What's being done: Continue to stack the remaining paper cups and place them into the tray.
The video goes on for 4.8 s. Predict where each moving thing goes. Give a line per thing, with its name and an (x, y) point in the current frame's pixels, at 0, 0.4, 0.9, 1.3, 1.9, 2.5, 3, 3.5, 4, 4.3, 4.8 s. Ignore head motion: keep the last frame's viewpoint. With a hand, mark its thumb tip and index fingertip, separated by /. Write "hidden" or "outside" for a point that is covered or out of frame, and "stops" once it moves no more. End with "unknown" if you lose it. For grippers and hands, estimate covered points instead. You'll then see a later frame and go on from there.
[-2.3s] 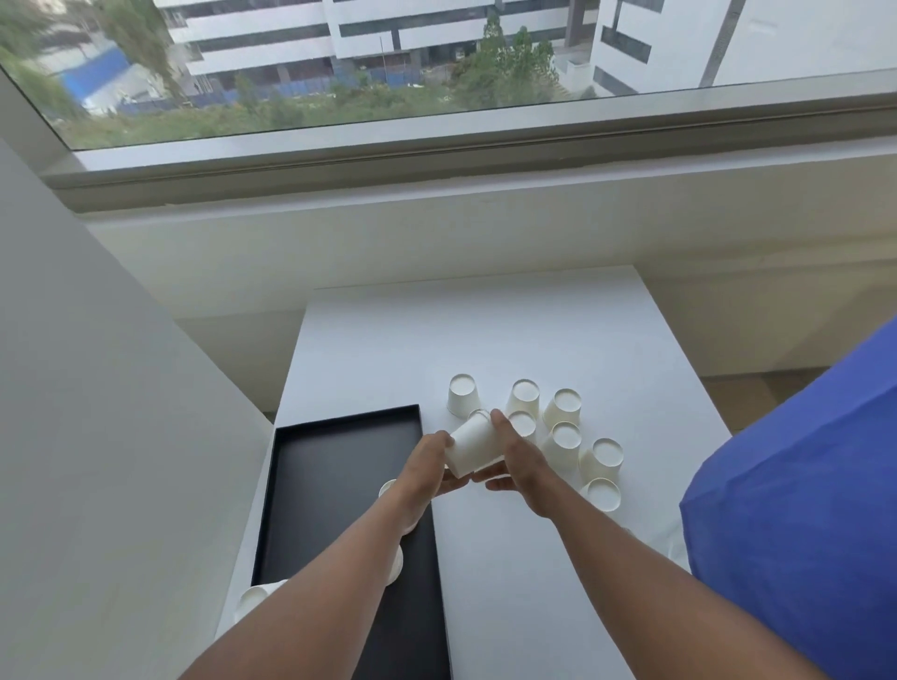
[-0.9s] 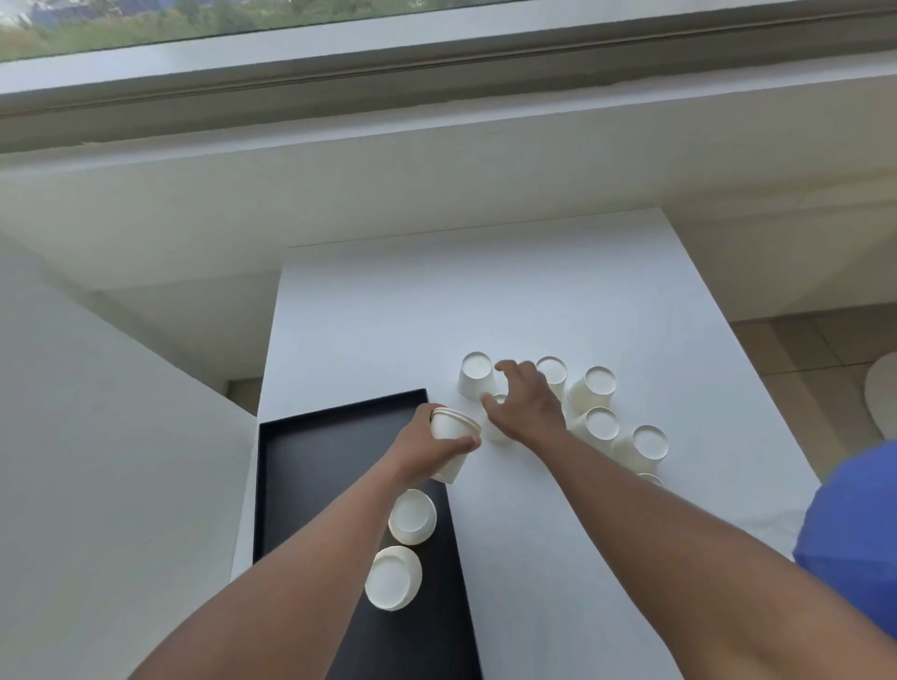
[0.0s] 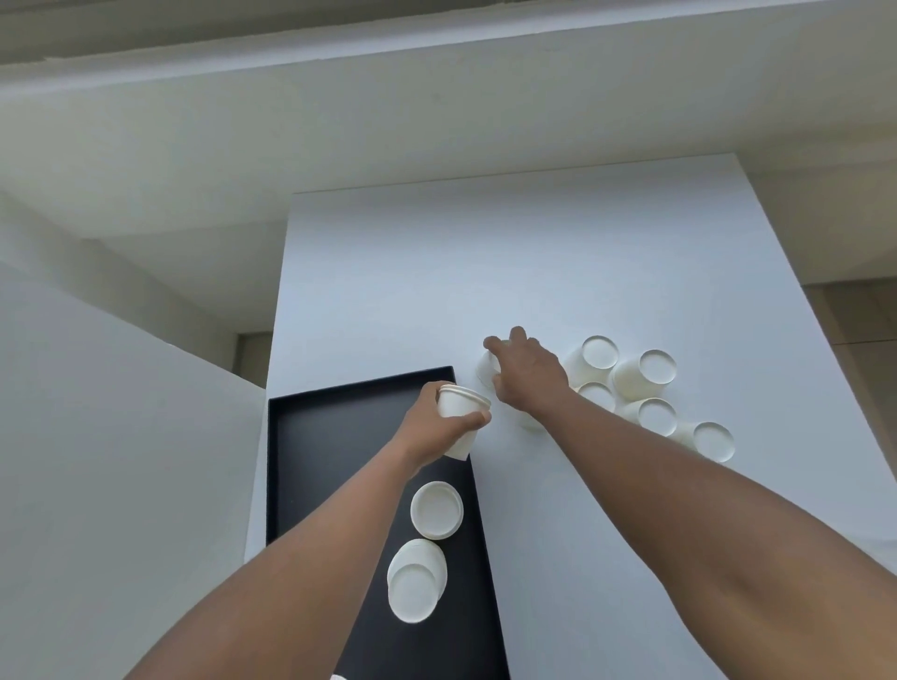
short stack of white paper cups: (460, 418) (463, 419) (483, 458) (493, 465) (497, 465) (499, 466) (492, 463) (494, 462) (482, 442) (460, 409) (467, 407)
white paper cup: (489, 367) (486, 367) (515, 407) (534, 400) (507, 429) (506, 437) hidden hidden hidden hidden hidden
left hand: (487, 413)/(457, 388) (491, 413)/(447, 366) (507, 475)/(501, 423) (521, 489)/(480, 398) (535, 483)/(493, 393) (527, 484)/(503, 421) (517, 475)/(495, 429) (519, 474)/(499, 425) (509, 434)/(469, 401) (477, 390)/(443, 393) (469, 387)/(448, 392)
right hand: (504, 372)/(493, 345) (488, 368)/(519, 355) (507, 436)/(506, 362) (521, 391)/(546, 374) (515, 414)/(506, 436) (516, 403)/(498, 450) (540, 414)/(527, 377) (549, 416)/(527, 394) (535, 421)/(554, 386) (545, 416)/(560, 391) (548, 438)/(557, 406)

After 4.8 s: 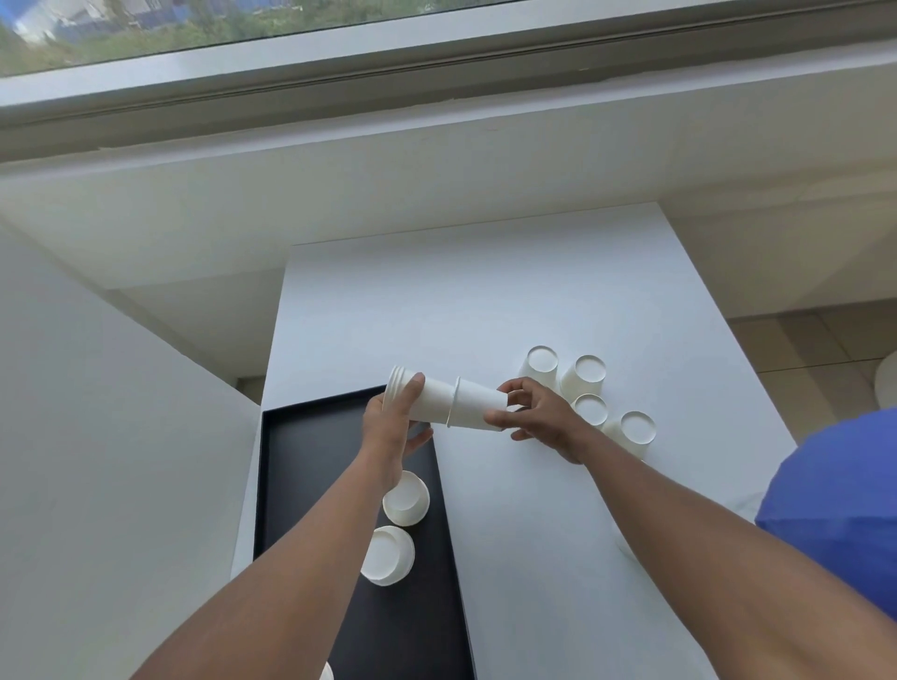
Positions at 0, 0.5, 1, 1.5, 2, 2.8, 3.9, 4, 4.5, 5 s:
white paper cup: (478, 405) (467, 410) (458, 409) (419, 407) (401, 470) (398, 481) stops
white paper cup: (539, 402) (539, 402) (539, 402) (539, 402) (539, 402) (539, 402) (533, 410) (530, 412) (508, 411) (471, 402)
left hand: (421, 378)/(409, 390) (432, 386)/(426, 383) (441, 387)/(443, 393) (384, 393)/(406, 410) (380, 453)/(393, 454) (382, 438)/(389, 435) (474, 418)/(480, 407) (479, 420)/(483, 410) (491, 409)/(478, 426) (482, 369)/(469, 390)
right hand: (487, 419)/(498, 397) (480, 428)/(490, 403) (469, 426)/(482, 402) (411, 417)/(421, 380) (404, 488)/(390, 445) (442, 481)/(422, 442) (538, 421)/(536, 385) (535, 422)/(533, 387) (511, 402)/(525, 384) (483, 414)/(491, 400)

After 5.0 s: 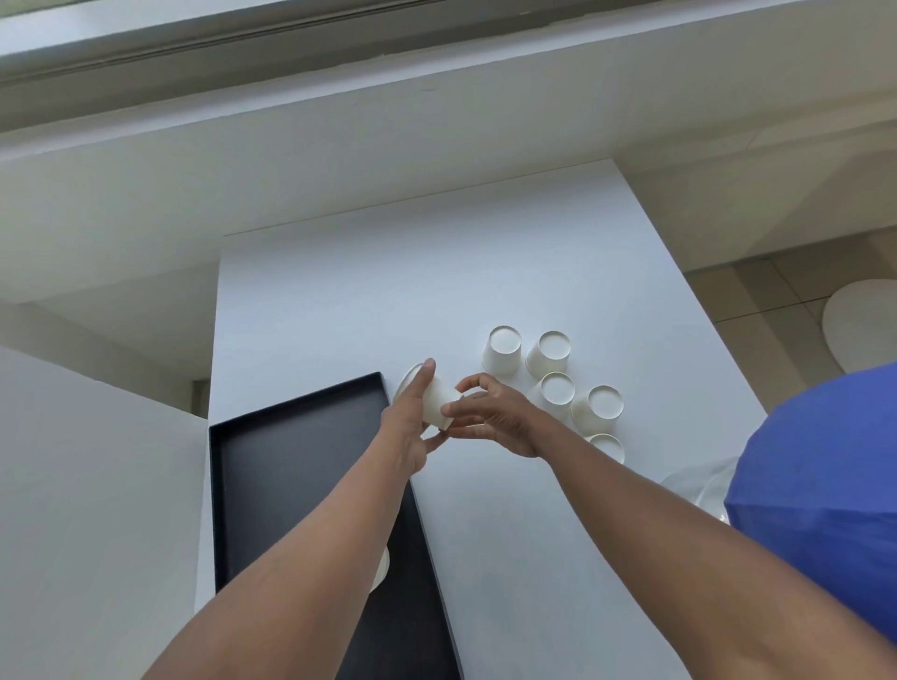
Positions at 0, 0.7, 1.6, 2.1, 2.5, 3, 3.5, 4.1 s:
white paper cup: (430, 397) (439, 406) (438, 424) (444, 437) (448, 454) stops
white paper cup: (502, 349) (497, 348) (477, 381) (458, 383) (466, 398) (464, 394) (466, 397) (457, 418)
left hand: (439, 361)/(429, 383) (465, 382)/(438, 388) (468, 403)/(432, 395) (475, 428)/(449, 388) (474, 456)/(457, 406) (478, 458)/(437, 404) (480, 451)/(434, 399) (478, 452)/(451, 404)
right hand: (444, 410)/(453, 392) (499, 357)/(499, 329) (474, 381)/(490, 361) (464, 386)/(486, 384) (456, 408)/(479, 381) (460, 401)/(485, 386) (461, 407)/(474, 400) (451, 400)/(448, 426)

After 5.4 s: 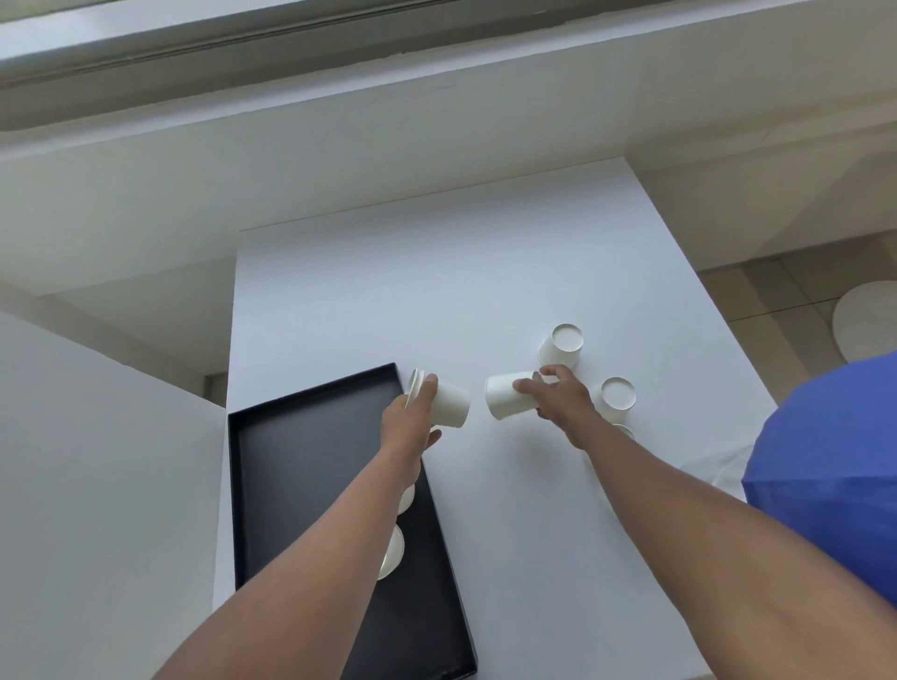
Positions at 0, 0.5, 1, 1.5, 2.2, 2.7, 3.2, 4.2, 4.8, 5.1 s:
white paper cup: (444, 402) (440, 390) (439, 381) hidden hidden hidden hidden hidden hidden hidden
white paper cup: (512, 394) (482, 388) (470, 389) (471, 386) (455, 382) (457, 379) (456, 373) hidden hidden hidden
white paper cup: (562, 345) (562, 345) (562, 345) (562, 345) (553, 343) (543, 366) (514, 366) (476, 385) (468, 425) (471, 433)
left hand: (433, 378)/(433, 395) (432, 368)/(441, 386) (419, 362)/(431, 383) (449, 367)/(455, 382) (439, 368)/(439, 384) (438, 365)/(441, 382) (431, 359)/(443, 375) (471, 356)/(450, 370) (480, 390)/(438, 380) (486, 398)/(445, 385)
right hand: (519, 380)/(539, 371) (496, 375)/(498, 372) (486, 386)/(489, 380) (483, 387)/(484, 375) (547, 351)/(563, 314) (550, 370)/(548, 349) (535, 349)/(532, 345) (490, 373)/(480, 367) (553, 384)/(554, 364) (588, 401)/(595, 371)

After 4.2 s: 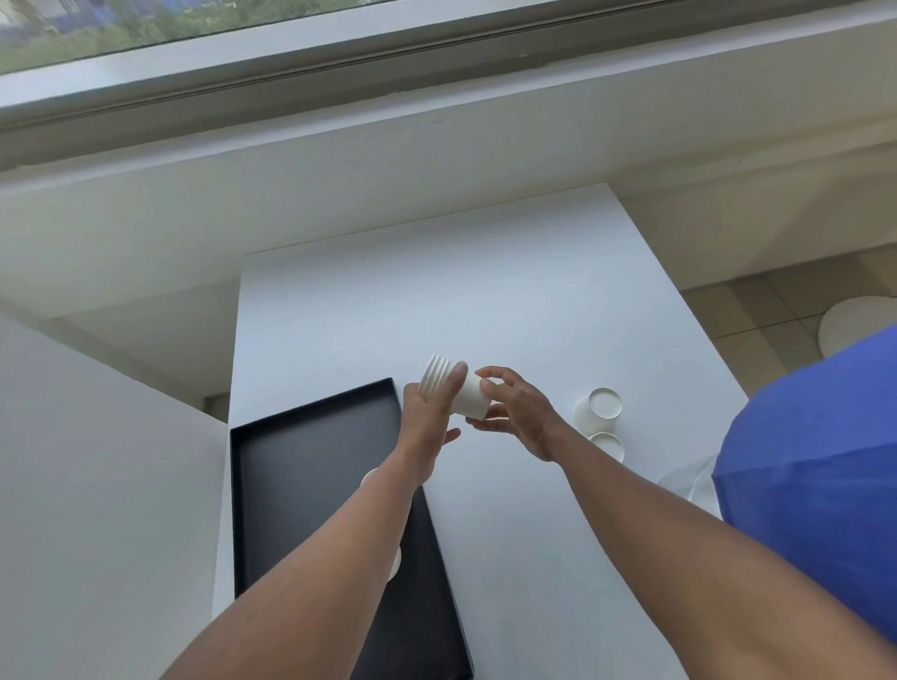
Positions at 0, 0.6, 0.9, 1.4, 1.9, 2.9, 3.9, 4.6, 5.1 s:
white paper cup: (468, 394) (462, 432) (465, 441) (459, 448) (451, 457) (457, 472) (427, 456) (363, 501) (345, 494)
white paper cup: (598, 408) (598, 408) (586, 408) (565, 408) (487, 393) (495, 400) (431, 405) hidden hidden
left hand: (463, 366)/(444, 380) (473, 399)/(433, 391) (479, 407)/(440, 396) (479, 421)/(439, 398) (478, 439)/(449, 394) (486, 465)/(451, 400) (451, 429)/(417, 379) (381, 464)/(367, 467) (333, 446)/(369, 479)
right hand: (482, 383)/(473, 378) (543, 394)/(544, 376) (577, 411)/(582, 381) (575, 416)/(576, 391) (496, 398)/(499, 382) (482, 396)/(499, 362) (416, 395)/(415, 416) (352, 450)/(357, 468) (336, 470)/(341, 485)

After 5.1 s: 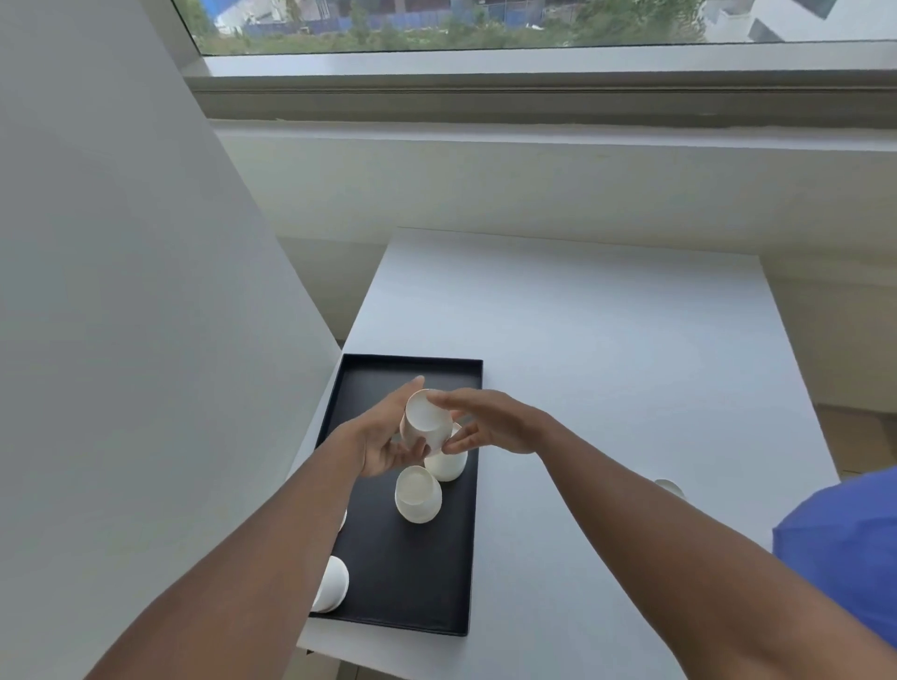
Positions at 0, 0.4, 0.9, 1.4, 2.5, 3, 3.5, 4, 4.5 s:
white paper cup: (426, 419) (447, 429) (448, 435) stops
white paper cup: (667, 491) (667, 491) (667, 491) (667, 491) (651, 495) (648, 472) (590, 433) (550, 437) (541, 446)
left hand: (429, 381)/(445, 421) (456, 377)/(462, 423) (441, 435)/(440, 434) (435, 429)/(432, 399) (563, 475)/(562, 451) (572, 469)/(573, 472) (580, 413)/(577, 433) (556, 422)/(537, 429) (561, 431)/(534, 435)
right hand: (428, 394)/(423, 413) (446, 395)/(441, 419) (459, 427)/(455, 427) (478, 418)/(475, 410) (654, 514)/(665, 496) (643, 488)/(668, 474) (572, 453)/(602, 444) (570, 494)/(608, 464) (648, 572)/(645, 530)

